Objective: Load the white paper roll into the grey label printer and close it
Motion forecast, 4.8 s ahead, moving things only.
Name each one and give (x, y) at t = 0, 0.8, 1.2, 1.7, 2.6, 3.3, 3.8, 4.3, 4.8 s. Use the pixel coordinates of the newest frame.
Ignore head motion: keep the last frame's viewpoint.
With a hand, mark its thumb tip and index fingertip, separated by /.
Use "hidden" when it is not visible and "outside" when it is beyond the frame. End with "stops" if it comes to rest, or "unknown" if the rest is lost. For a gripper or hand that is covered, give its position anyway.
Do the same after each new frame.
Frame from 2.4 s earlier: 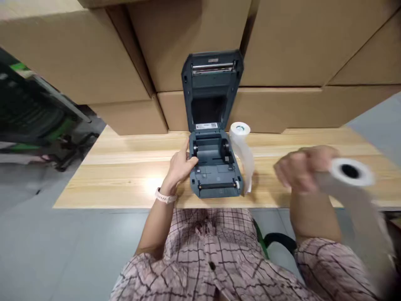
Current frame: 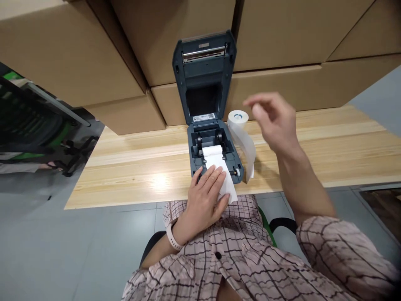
grey label printer with hinged lid: (208, 115) (213, 121) (218, 141) (214, 151) (217, 157) (219, 148) (208, 114) stops
small white paper roll: (212, 152) (214, 152) (215, 161) hidden hidden (214, 161) (212, 150) (211, 147) (272, 137)
left hand: (227, 195)/(231, 173) (216, 185)/(227, 182) (216, 195)/(231, 195) (209, 181)/(214, 160) (231, 184)/(224, 196) (232, 191)/(227, 201) (177, 155)/(180, 157) (204, 144)/(192, 124) (201, 145)/(189, 124)
right hand: (253, 104)/(246, 102) (258, 34)/(217, 56) (254, 134)/(223, 117) (232, 171)/(220, 155) (232, 168)/(218, 153) (245, 182)/(246, 137) (213, 60)/(214, 14) (207, 152)/(206, 150) (274, 146)/(264, 136)

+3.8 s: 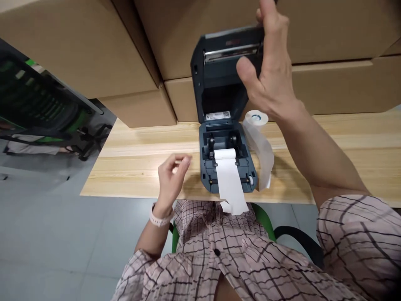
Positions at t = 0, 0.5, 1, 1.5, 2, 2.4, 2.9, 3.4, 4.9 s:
small white paper roll: (225, 155) (224, 150) (303, 154) (277, 137) (273, 138) stops
large white paper roll: (254, 125) (254, 125) (254, 125) (254, 125) (253, 121) (245, 121) (223, 145) stops
left hand: (188, 157)/(191, 159) (217, 146)/(205, 123) (213, 147)/(202, 122) (213, 146)/(206, 125) (210, 147)/(202, 123) (210, 148)/(201, 121) (210, 149)/(202, 121) (211, 150)/(207, 123) (248, 223)/(258, 186)
right hand: (241, 56)/outside (219, 155)/(217, 152) (302, 162)/(293, 151) (277, 140)/(273, 126) (253, 131)/(245, 113) (248, 136)/(230, 116) (217, 160)/(214, 144) (213, 157)/(209, 144) (292, 64)/(261, 60)

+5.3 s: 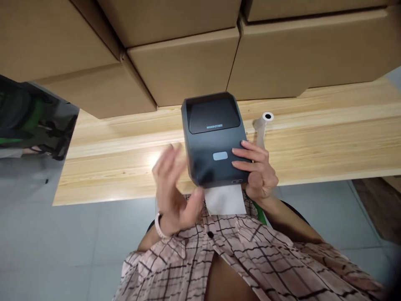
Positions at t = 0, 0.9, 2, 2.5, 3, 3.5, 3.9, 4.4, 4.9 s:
grey label printer with hinged lid: (215, 140) (217, 143) (217, 142) (217, 142) (217, 107) (210, 97) (207, 91) stops
large white paper roll: (210, 132) (210, 132) (210, 132) (210, 132) (210, 132) (210, 132) (209, 133) (261, 107) (245, 105)
left hand: (202, 193)/(184, 156) (220, 198)/(212, 215) (212, 189)/(182, 157) (212, 187)/(182, 157) (182, 130)/(172, 103) (198, 140)/(183, 116) (196, 144)/(183, 117) (190, 145)/(185, 115) (190, 145)/(184, 116)
right hand: (238, 173)/(224, 165) (237, 166)/(234, 150) (251, 176)/(251, 145) (237, 177)/(243, 147) (230, 101)/(241, 34) (238, 9)/outside (205, 144)/(194, 125) (258, 135)/(238, 74) (241, 114)/(235, 85)

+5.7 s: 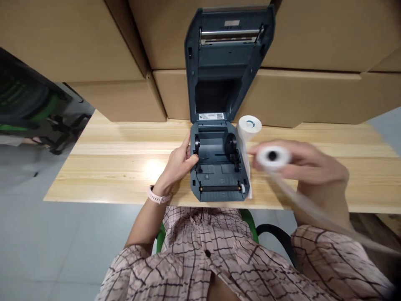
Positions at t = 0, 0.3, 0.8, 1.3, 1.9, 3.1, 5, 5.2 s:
grey label printer with hinged lid: (220, 113) (220, 113) (220, 113) (220, 113) (220, 113) (220, 113) (218, 159) (218, 159)
small white paper roll: (227, 159) (210, 164) (207, 163) (212, 162) (215, 162) (217, 162) hidden hidden
left hand: (194, 157)/(193, 130) (195, 157)/(193, 130) (195, 157)/(192, 130) (202, 154)/(193, 131) (204, 153)/(194, 131) (204, 154)/(195, 132) (232, 208)/(231, 220) (231, 207)/(226, 220)

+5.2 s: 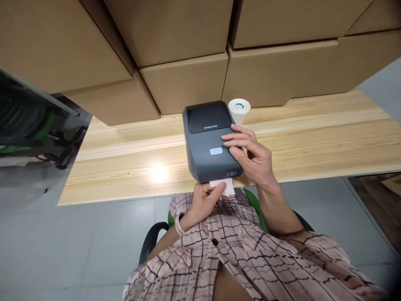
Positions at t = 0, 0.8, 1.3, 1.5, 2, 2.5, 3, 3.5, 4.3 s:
grey label printer with hinged lid: (212, 142) (219, 134) (211, 106) (208, 103) stops
small white paper roll: hidden hidden (211, 144) (211, 144) (213, 143) (265, 123) (258, 125) stops
large white paper roll: (238, 111) (238, 111) (238, 111) (238, 111) (238, 111) (238, 111) (237, 111) (225, 117) (201, 130)
left hand: (229, 182)/(227, 197) (180, 163)/(181, 137) (200, 138)/(187, 115) (202, 140)/(188, 117) (193, 145)/(184, 112) (192, 143)/(188, 118) stops
right hand: (230, 148)/(222, 146) (263, 162)/(259, 119) (217, 73)/outside (212, 111)/(206, 88) (208, 146)/(194, 138) (263, 128)/(258, 111) (242, 123)/(235, 102) unknown

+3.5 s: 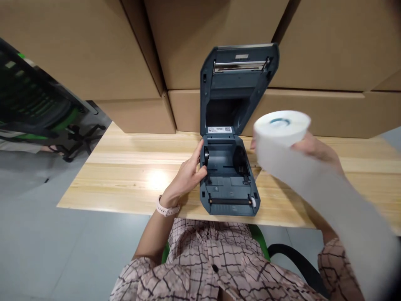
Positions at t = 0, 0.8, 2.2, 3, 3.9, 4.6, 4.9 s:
grey label printer with hinged lid: (230, 132) (230, 132) hidden (230, 168) (232, 170) stops
large white paper roll: (245, 148) (222, 160) (225, 160) stops
left hand: (205, 168)/(204, 137) (206, 169)/(206, 139) (234, 240)/(248, 220) (221, 185)/(204, 151) (235, 225)/(231, 246) (190, 203)/(196, 211) (213, 212)/(198, 182)

